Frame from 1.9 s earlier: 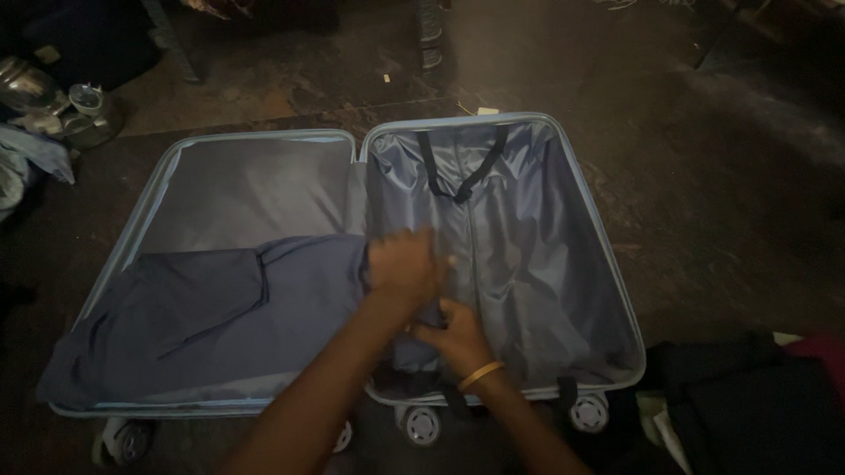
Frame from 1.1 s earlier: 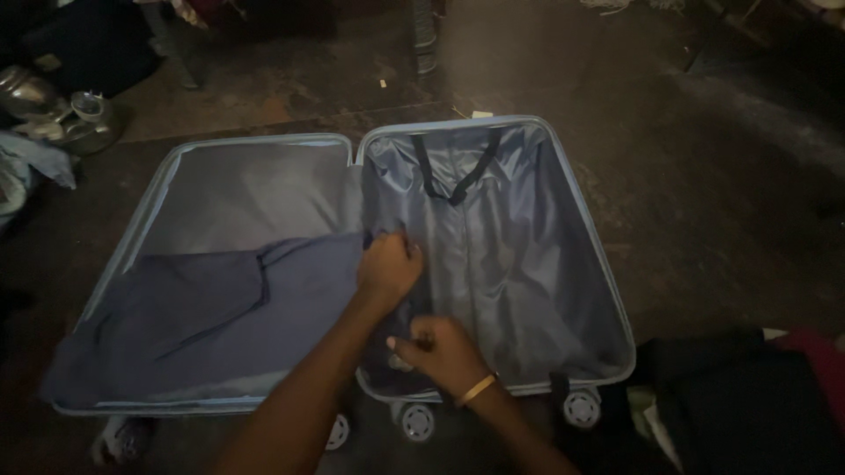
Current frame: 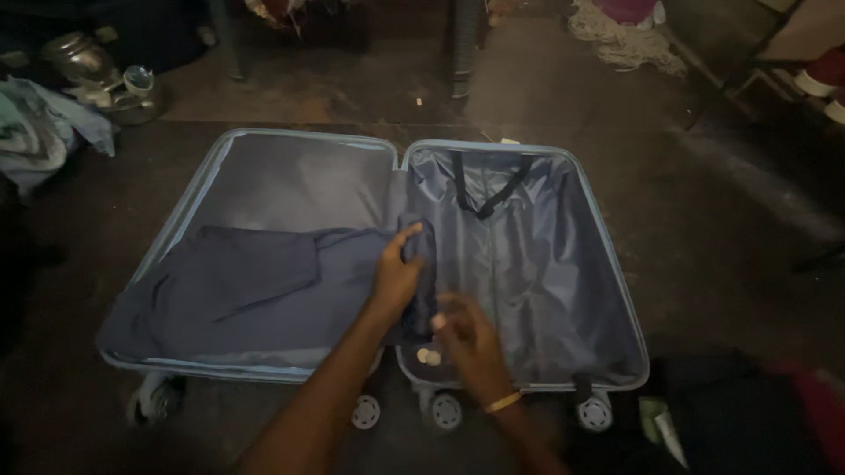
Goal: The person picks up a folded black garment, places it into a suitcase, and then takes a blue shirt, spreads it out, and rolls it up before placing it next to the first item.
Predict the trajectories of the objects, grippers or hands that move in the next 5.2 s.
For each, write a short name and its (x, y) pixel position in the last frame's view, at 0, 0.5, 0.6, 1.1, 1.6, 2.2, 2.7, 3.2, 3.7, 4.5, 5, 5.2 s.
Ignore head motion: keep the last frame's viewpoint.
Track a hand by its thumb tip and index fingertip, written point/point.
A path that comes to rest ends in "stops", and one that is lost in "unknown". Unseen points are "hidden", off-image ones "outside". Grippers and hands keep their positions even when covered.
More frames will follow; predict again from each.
dark blue shirt: (271, 293) (267, 293) (268, 291) (271, 289) (265, 290) (257, 287) (264, 293) (257, 292) (247, 295) (256, 294) (248, 296) (244, 298)
left hand: (421, 255)/(422, 220) (396, 267)/(399, 231) (393, 267)/(397, 230) (382, 270)/(390, 246) (410, 258)/(390, 263) (361, 257)/(359, 252) (366, 258)/(365, 236) (348, 269)/(368, 239) (363, 259)/(363, 238) (387, 218)/(380, 220) (372, 206)/(364, 215) (376, 239)/(365, 234)
right hand: (439, 323)/(439, 304) (412, 307)/(417, 300) (408, 310)/(422, 298) (401, 315)/(422, 291) (387, 320)/(413, 273) (338, 337)/(354, 275) (350, 315)/(360, 288) (354, 320)/(362, 285) (349, 335)/(348, 309) (344, 335)/(344, 304) (340, 338)/(339, 303) (338, 341)/(339, 322)

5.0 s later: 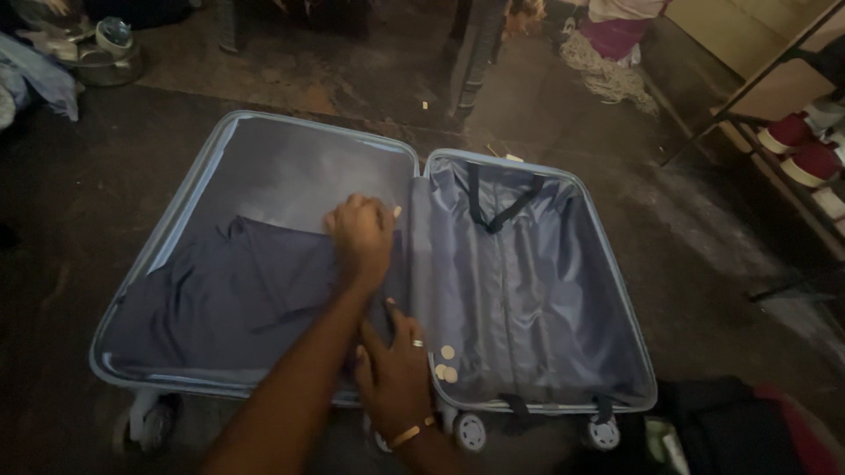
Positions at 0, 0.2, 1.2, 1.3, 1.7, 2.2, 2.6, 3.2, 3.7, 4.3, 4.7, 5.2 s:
dark blue shirt: (257, 301) (257, 304) (271, 296) (272, 299) (294, 305) (298, 298) (310, 292) (322, 293) (314, 301) (280, 286) (270, 294) (267, 302)
left hand: (395, 209)/(384, 218) (405, 247)/(392, 240) (369, 286)/(377, 259) (368, 287)/(375, 256) (373, 270)/(372, 248) (352, 262)/(341, 231) (350, 255)/(355, 254) (320, 255)/(296, 220) (343, 245)/(323, 239) (261, 238)/(243, 218) (238, 243)/(220, 230) (235, 246)/(207, 252)
right hand: (363, 352)/(362, 314) (359, 355)/(360, 334) (381, 318)/(395, 324) (387, 313)/(394, 306) (389, 310)/(407, 285) (338, 345)/(345, 319) (376, 319)/(397, 294) (392, 308)/(400, 308) (346, 330)/(366, 275) (285, 379)/(256, 343) (256, 390)/(250, 384) (304, 381)/(291, 376)

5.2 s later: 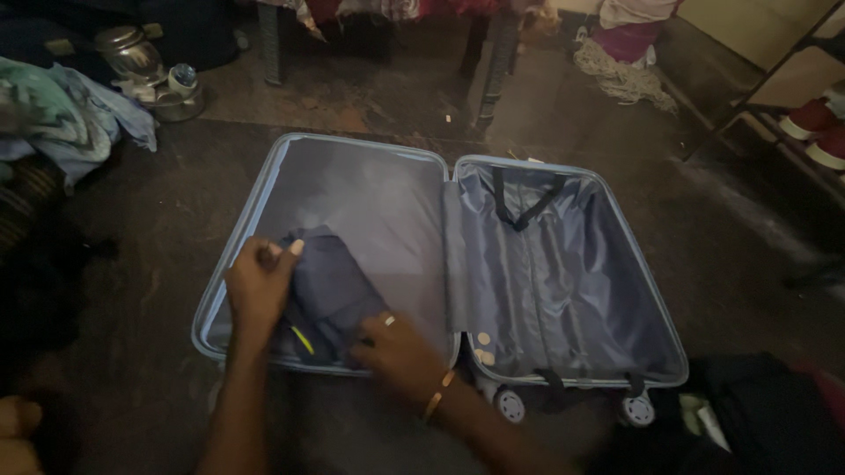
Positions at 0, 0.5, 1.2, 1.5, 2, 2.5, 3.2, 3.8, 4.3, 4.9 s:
dark blue shirt: (330, 293) (342, 285) (352, 298) (352, 293) (351, 293) (349, 298) (342, 305) (347, 307) (362, 306) (352, 278)
left hand: (301, 246)/(278, 252) (287, 289)/(259, 303) (294, 263)/(275, 268) (282, 258)/(268, 269) (270, 259)/(262, 269) (262, 249)/(257, 260) (344, 279)/(339, 253) (321, 271)/(311, 261) (329, 320)/(300, 286) (307, 308)/(312, 279)
right hand: (365, 359)/(354, 355) (425, 291)/(421, 294) (413, 269)/(419, 272) (418, 262)/(422, 277) (420, 262)/(428, 271) (405, 296)/(417, 277) (350, 298)/(351, 263) (365, 301)/(384, 275) (391, 289)/(395, 270) (421, 291)/(399, 270)

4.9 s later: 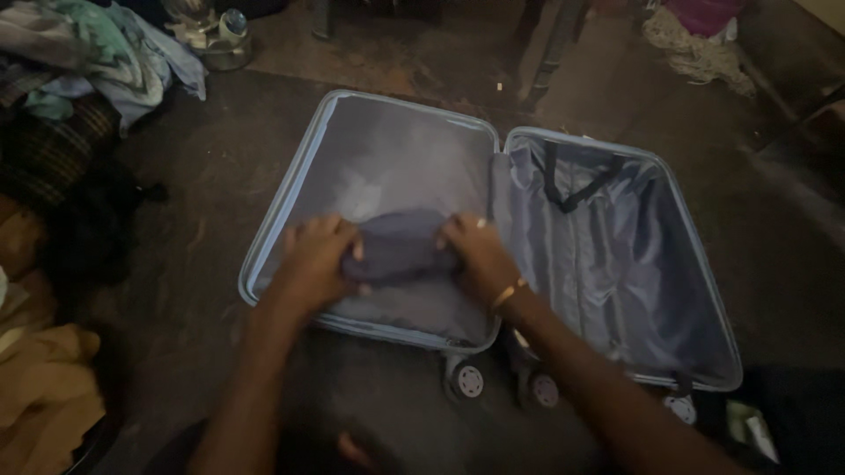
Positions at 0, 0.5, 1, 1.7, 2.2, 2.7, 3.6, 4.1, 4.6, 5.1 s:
dark blue shirt: (396, 247) (406, 255) (395, 260) (398, 261) (404, 252) (402, 242) (402, 248) (393, 248) (391, 260) (403, 269)
left hand: (350, 273)/(358, 244) (399, 246)/(400, 222) (360, 237)/(363, 229) (364, 253)/(328, 268) (350, 242)/(345, 249) (297, 225)/(340, 228) (302, 231)/(335, 248) (273, 250)/(337, 245) (285, 251)/(356, 260) (304, 256)/(373, 261)
right hand: (463, 267)/(444, 243) (462, 248)/(443, 220) (432, 265)/(434, 234) (474, 243)/(467, 262) (472, 248)/(464, 247) (492, 247)/(464, 245) (493, 250)/(463, 252) (502, 258)/(459, 261) (488, 270)/(423, 280) (491, 282)/(419, 290)

